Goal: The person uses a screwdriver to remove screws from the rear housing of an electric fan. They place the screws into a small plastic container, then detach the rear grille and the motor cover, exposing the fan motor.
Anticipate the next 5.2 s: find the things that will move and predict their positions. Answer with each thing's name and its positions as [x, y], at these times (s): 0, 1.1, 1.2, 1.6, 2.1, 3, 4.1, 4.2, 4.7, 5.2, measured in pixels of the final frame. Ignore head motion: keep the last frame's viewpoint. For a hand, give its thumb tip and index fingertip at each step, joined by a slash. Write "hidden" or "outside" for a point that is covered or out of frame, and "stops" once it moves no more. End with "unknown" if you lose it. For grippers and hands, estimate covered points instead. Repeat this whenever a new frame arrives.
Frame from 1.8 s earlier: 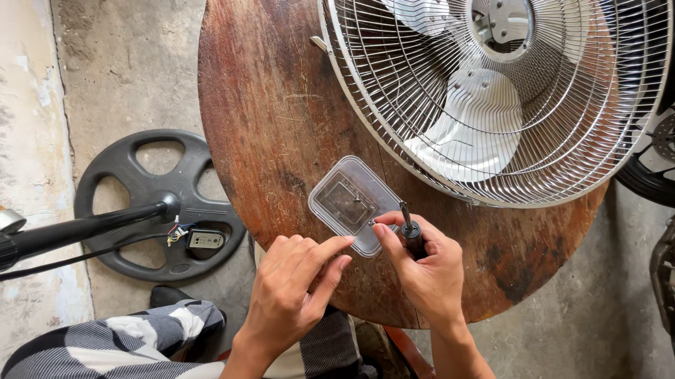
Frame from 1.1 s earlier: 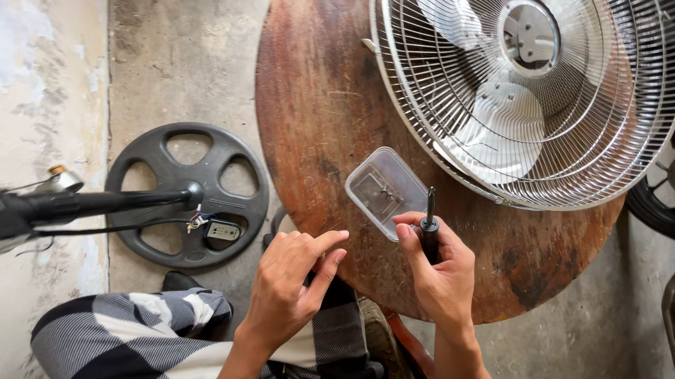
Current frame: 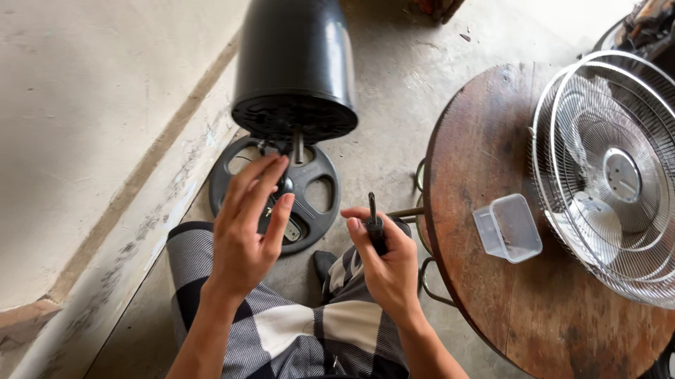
black-handled screwdriver: [374, 225] [349, 158] [353, 161] [376, 155] [360, 177] [302, 190] [302, 190] [302, 190] [307, 190] [312, 191]
left hand: [290, 195]/[283, 161] [257, 147]/[247, 108] [261, 151]/[250, 113] [276, 174]/[268, 139] [272, 174]/[270, 153] [270, 177]/[280, 172] [274, 141]/[281, 142] [274, 142]/[281, 144] [276, 144]/[282, 151] [279, 146]/[285, 153]
right hand: [353, 221]/[345, 213] [319, 160]/[314, 161] [324, 162]/[319, 165] [348, 153]/[341, 154] [341, 180]/[332, 177] [303, 193]/[288, 192] [310, 194]/[289, 197] [309, 194]/[290, 197] [311, 196]/[295, 197] [314, 197]/[302, 195]

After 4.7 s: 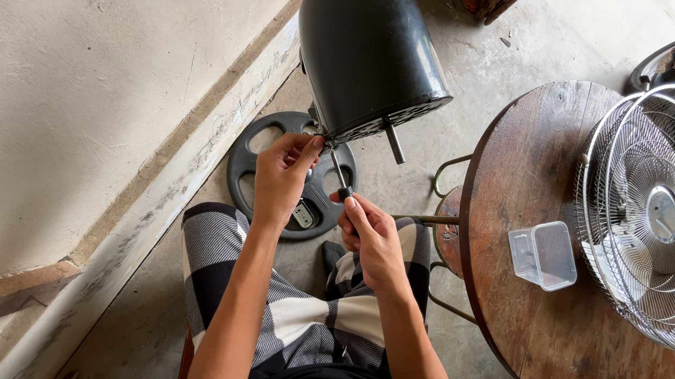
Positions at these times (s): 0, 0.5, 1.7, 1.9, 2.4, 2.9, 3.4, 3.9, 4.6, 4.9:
left hand: [321, 141]/[322, 148] [324, 144]/[326, 151] [334, 168]/[322, 146] [334, 168]/[323, 147] [332, 165]/[325, 146] [333, 164]/[325, 144] [334, 166]/[323, 145] [336, 169]/[323, 147] [332, 170]/[321, 146] [331, 167]/[322, 146]
right hand: [350, 201]/[330, 199] [352, 203]/[337, 197] [344, 205]/[343, 190] [343, 205]/[345, 190] [352, 206]/[336, 192] [358, 210]/[334, 215] [355, 214]/[333, 216] [350, 217]/[332, 214] [342, 219]/[332, 210] [339, 219]/[333, 207]

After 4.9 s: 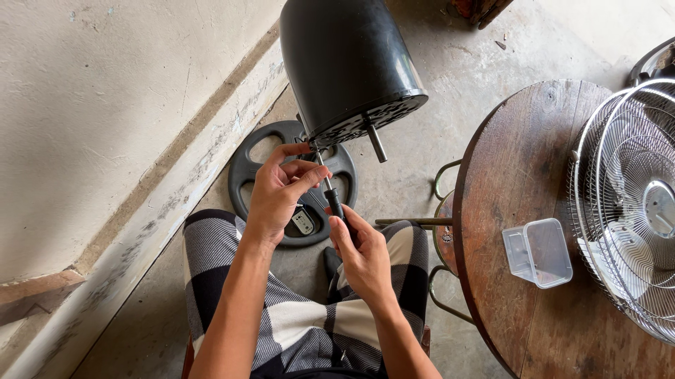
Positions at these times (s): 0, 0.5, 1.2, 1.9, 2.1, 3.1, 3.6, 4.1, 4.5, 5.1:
left hand: [322, 170]/[312, 149] [325, 170]/[314, 149] [325, 172]/[311, 148] [323, 173]/[311, 148] [322, 174]/[311, 149] [326, 195]/[327, 187] [318, 195]/[321, 185] [322, 201]/[325, 199] [284, 156]/[297, 138] [315, 168]/[313, 155]
right hand: [332, 220]/[325, 208] [330, 220]/[332, 202] [332, 219]/[323, 202] [337, 225]/[316, 217] [336, 226]/[317, 217] [343, 227]/[313, 215] [339, 228]/[312, 220] [337, 236]/[317, 222] [327, 236]/[316, 222] [345, 232]/[323, 225]

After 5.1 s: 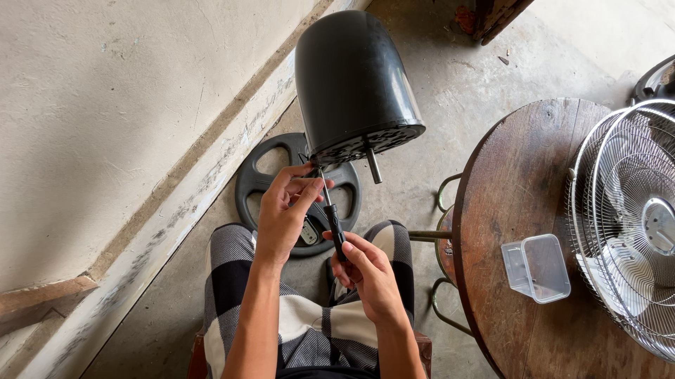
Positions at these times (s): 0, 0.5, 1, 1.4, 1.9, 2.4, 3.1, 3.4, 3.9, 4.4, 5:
left hand: [319, 181]/[317, 168] [329, 187]/[318, 169] [328, 185]/[318, 168] [338, 203]/[316, 168] [340, 213]/[317, 168] [340, 210]/[316, 170] [308, 186]/[316, 171] [322, 196]/[314, 169] [336, 215]/[314, 168] [332, 213]/[313, 167] [327, 212]/[313, 166]
right hand: [347, 243]/[327, 235] [347, 244]/[334, 234] [344, 244]/[338, 230] [342, 245]/[343, 229] [356, 242]/[328, 239] [352, 243]/[329, 246] [347, 246]/[333, 240] [344, 247]/[336, 237] [342, 250]/[341, 235] [359, 242]/[330, 245] [349, 241]/[329, 243]

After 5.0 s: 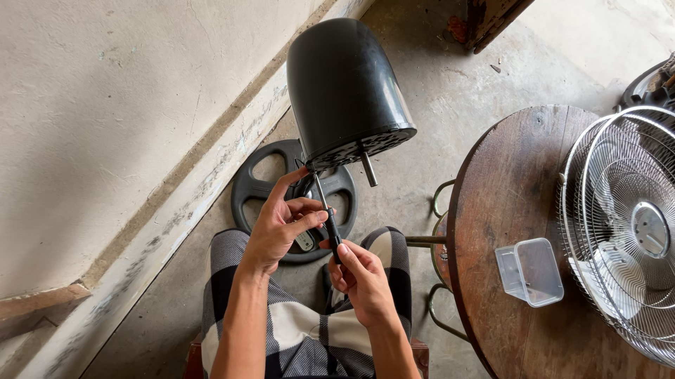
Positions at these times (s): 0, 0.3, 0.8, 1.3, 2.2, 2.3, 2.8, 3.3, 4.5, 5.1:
left hand: [321, 217]/[307, 171] [324, 217]/[305, 171] [327, 219]/[307, 172] [327, 218]/[309, 172] [324, 215]/[309, 169] [329, 217]/[308, 170] [326, 213]/[307, 170] [323, 212]/[307, 168] [326, 215]/[323, 211] [321, 216]/[325, 209]
right hand: [343, 245]/[324, 247] [341, 247]/[323, 247] [336, 249]/[322, 245] [333, 251]/[324, 242] [330, 252]/[330, 238] [329, 253]/[331, 236] [343, 244]/[317, 248] [336, 245]/[318, 246] [327, 250]/[320, 239] [343, 244]/[314, 244]

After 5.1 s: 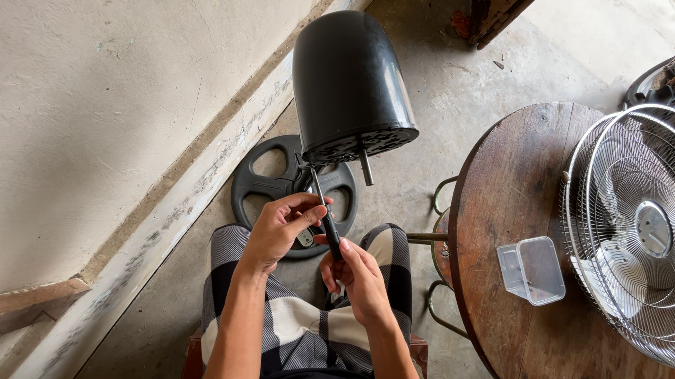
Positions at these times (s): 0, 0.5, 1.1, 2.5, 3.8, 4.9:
left hand: [324, 211]/[329, 204] [318, 206]/[326, 202] [323, 214]/[318, 204] [303, 187]/[305, 158] [326, 210]/[303, 160] [315, 204]/[303, 160]
right hand: [346, 240]/[316, 240] [329, 250]/[316, 240] [321, 253]/[319, 238] [332, 249]/[314, 245] [333, 247]/[326, 237] [340, 246]/[326, 229]

